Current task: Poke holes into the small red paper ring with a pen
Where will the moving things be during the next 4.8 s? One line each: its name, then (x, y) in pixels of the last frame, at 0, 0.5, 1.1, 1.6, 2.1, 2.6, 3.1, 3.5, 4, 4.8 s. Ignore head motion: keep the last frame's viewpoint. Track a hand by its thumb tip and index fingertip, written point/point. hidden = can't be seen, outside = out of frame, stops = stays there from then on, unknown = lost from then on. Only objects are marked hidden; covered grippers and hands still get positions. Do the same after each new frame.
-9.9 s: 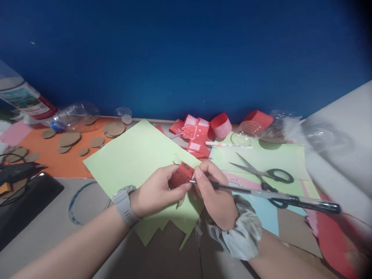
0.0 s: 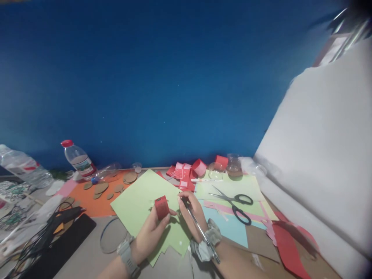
small red paper ring: (162, 207) (161, 207) (165, 208) (165, 210) (169, 201) (174, 204) stops
clear pen with black cap: (201, 230) (199, 233) (204, 229) (211, 209) (214, 208) (213, 207) (210, 203) stops
left hand: (170, 212)/(173, 211) (166, 209)/(171, 209) (168, 211)/(173, 217) (168, 209)/(170, 223) (172, 196)/(176, 208) (177, 203)/(180, 213) (177, 207)/(179, 220) stops
right hand: (179, 199)/(178, 199) (175, 205)/(174, 203) (177, 200)/(177, 203) (185, 193)/(186, 205) (190, 189)/(188, 202) (185, 194)/(187, 204) (185, 194)/(186, 205) (183, 197)/(187, 208) stops

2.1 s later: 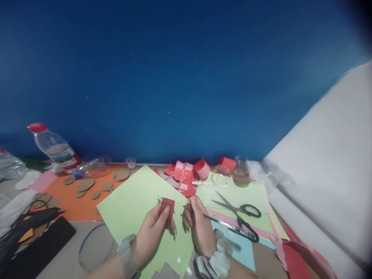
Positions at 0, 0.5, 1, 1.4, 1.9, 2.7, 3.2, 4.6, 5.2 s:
small red paper ring: (167, 208) (173, 210) (174, 211) (175, 211) (175, 210) (175, 211) (175, 211) (178, 213) (178, 213)
clear pen with black cap: (221, 222) (220, 221) (217, 216) (216, 214) (217, 215) (214, 213) (214, 212) (219, 211) (217, 209)
left hand: (171, 203)/(175, 217) (176, 211)/(178, 221) (176, 214)/(177, 230) (177, 214)/(176, 232) (177, 215)/(176, 231) (177, 214)/(176, 230) (177, 213)/(176, 229) (179, 214)/(177, 233) (178, 215)/(175, 232)
right hand: (193, 196)/(189, 209) (187, 200)/(187, 212) (187, 201)/(187, 214) (184, 203)/(187, 216) (185, 203)/(187, 216) (184, 204)/(187, 217) (185, 201)/(187, 216) (189, 199)/(190, 212) (187, 200)/(190, 213)

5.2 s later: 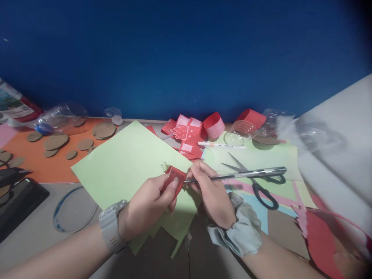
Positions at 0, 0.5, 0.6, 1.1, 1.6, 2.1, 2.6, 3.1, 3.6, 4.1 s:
clear pen with black cap: (235, 176) (235, 175) (232, 174) (235, 175) (235, 175) (236, 175) (235, 176) (240, 178) (244, 181) (247, 184)
right hand: (190, 164)/(192, 179) (190, 164)/(193, 179) (189, 165)/(191, 181) (190, 166)/(191, 181) (190, 166)/(191, 181) (189, 166)/(192, 182) (187, 168)/(190, 182) (189, 169)/(192, 183) (189, 172)/(190, 185) (188, 172)/(190, 187)

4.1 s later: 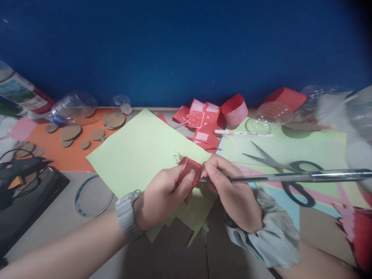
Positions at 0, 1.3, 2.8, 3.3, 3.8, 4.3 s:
clear pen with black cap: (285, 177) (279, 186) (286, 196) (284, 201) (282, 203) (280, 204)
right hand: (205, 163)/(208, 179) (204, 166)/(206, 184) (206, 170)/(206, 186) (204, 174)/(205, 188) stops

